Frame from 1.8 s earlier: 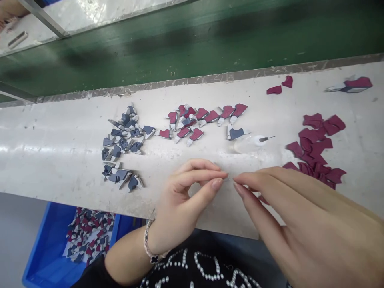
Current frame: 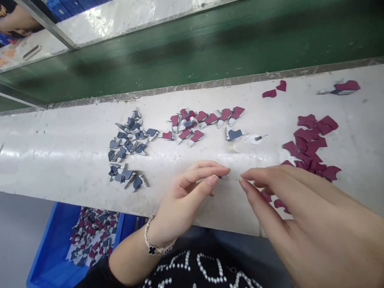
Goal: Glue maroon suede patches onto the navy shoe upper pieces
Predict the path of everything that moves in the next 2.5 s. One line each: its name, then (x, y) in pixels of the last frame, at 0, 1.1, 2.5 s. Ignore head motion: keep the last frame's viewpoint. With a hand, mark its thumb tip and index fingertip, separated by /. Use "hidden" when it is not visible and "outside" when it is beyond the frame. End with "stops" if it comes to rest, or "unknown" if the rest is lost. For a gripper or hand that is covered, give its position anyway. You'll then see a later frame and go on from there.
clear glue bottle with needle tip: (247, 142) (247, 142) (293, 157)
navy and grey upper piece: hidden (214, 179) (223, 164)
left hand: (216, 175)/(230, 171) (212, 182)/(201, 187) (220, 155)/(222, 153)
right hand: (258, 188)/(245, 186) (255, 177)/(269, 193) (276, 155)/(275, 147)

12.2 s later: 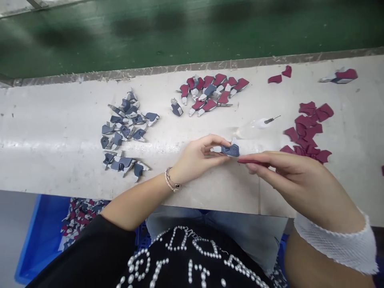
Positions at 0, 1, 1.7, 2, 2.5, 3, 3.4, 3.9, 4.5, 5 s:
navy and grey upper piece: (229, 150) (227, 147) (230, 150) (234, 153) (238, 155) (233, 158) (227, 158) (236, 166) (234, 166) (232, 165)
maroon suede patch: (249, 161) (231, 147) (233, 151) (237, 155) (240, 158) (234, 163) (235, 167) (236, 172) (232, 173) (231, 172)
left hand: (232, 160)/(231, 147) (232, 157)/(230, 142) (234, 160)/(237, 148) (235, 167)/(239, 151) (236, 168)/(245, 155) (233, 168)/(232, 157) (238, 169)/(222, 164) (238, 179)/(234, 168) (238, 180)/(231, 169) (236, 177)/(227, 172)
right hand: (247, 164)/(238, 160) (237, 144)/(240, 150) (237, 145)/(235, 145) (236, 156)/(236, 160) (239, 157)/(243, 163) (233, 162)/(232, 163) (230, 160)/(239, 171) (240, 173)/(239, 175) (239, 172)/(238, 174) (236, 168)/(242, 178)

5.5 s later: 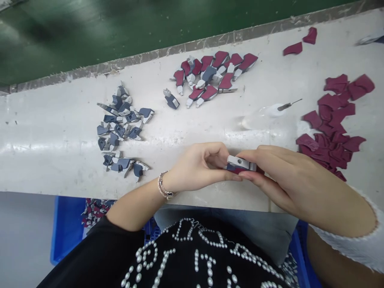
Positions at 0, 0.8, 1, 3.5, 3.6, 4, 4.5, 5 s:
clear glue bottle with needle tip: (264, 114) (264, 114) (260, 117) hidden hidden hidden hidden (330, 131)
navy and grey upper piece: (171, 99) (163, 96) (161, 95) hidden hidden hidden (223, 128) (230, 140)
left hand: (245, 181)/(226, 168) (202, 73)/(190, 59) (175, 95)/(167, 87) unknown
right hand: (242, 173)/(236, 167) (272, 133)/(274, 116) (253, 129)/(254, 110) unknown

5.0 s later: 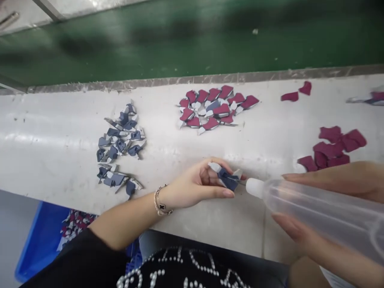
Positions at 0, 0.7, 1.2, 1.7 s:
clear glue bottle with needle tip: (318, 210) (291, 199) (293, 192) (289, 195)
right hand: (275, 214)/(288, 189) (276, 229)/(278, 196) (259, 197)/(270, 175) (256, 198)/(271, 182)

